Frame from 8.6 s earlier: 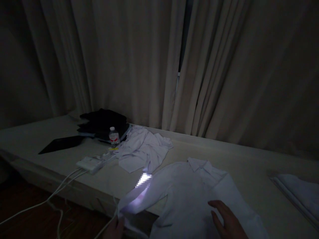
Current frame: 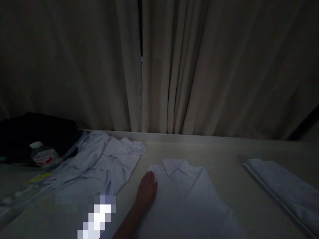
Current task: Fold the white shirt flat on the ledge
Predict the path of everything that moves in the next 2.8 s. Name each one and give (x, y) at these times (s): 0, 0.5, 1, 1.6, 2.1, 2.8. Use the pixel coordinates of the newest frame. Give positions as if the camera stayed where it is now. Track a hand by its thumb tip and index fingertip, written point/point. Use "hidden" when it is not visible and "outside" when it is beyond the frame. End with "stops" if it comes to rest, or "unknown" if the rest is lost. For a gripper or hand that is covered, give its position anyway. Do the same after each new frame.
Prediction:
white collared shirt: (180, 212) (180, 207) (178, 199) (177, 192) stops
left hand: (157, 183)/(154, 174) (157, 176)/(151, 168) (157, 177)/(151, 167) (158, 177)/(152, 164) (163, 176)/(160, 164) (164, 176)/(158, 162)

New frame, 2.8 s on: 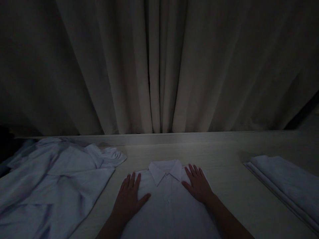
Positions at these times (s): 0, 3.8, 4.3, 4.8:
white collared shirt: (168, 216) hidden outside outside

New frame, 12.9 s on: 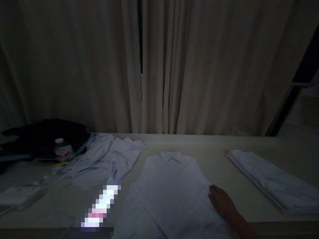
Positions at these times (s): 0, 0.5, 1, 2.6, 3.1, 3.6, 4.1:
white collared shirt: (172, 199) (173, 199) (173, 183) (172, 176) stops
right hand: (210, 195)/(210, 187) (220, 213)/(219, 200) (200, 174)/(199, 167) (177, 158)/(181, 154) (183, 160)/(187, 156) (184, 160)/(189, 156) (195, 155)/(195, 156)

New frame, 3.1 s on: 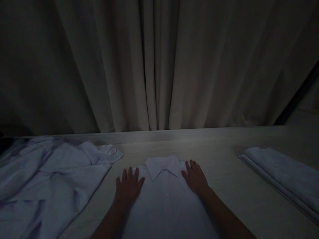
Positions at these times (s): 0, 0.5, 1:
left hand: (143, 179)/(137, 170) (143, 180)/(138, 169) (125, 170)/(124, 174)
right hand: (183, 172)/(187, 163) (185, 173)/(190, 164) (200, 162)/(199, 163)

